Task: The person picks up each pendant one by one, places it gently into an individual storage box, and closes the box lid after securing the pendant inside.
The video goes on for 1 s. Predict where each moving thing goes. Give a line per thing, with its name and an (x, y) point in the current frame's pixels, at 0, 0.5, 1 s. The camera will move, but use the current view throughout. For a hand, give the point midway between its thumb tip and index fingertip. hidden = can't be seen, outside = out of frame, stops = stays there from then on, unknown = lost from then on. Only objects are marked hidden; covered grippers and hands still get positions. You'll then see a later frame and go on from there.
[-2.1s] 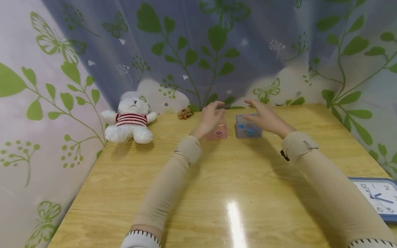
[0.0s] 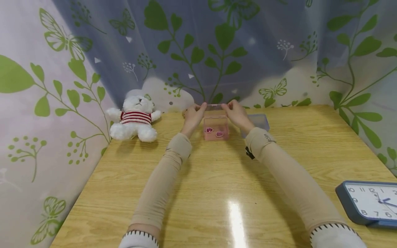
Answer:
left hand: (205, 108) (208, 112) (210, 122)
right hand: (223, 108) (219, 112) (220, 122)

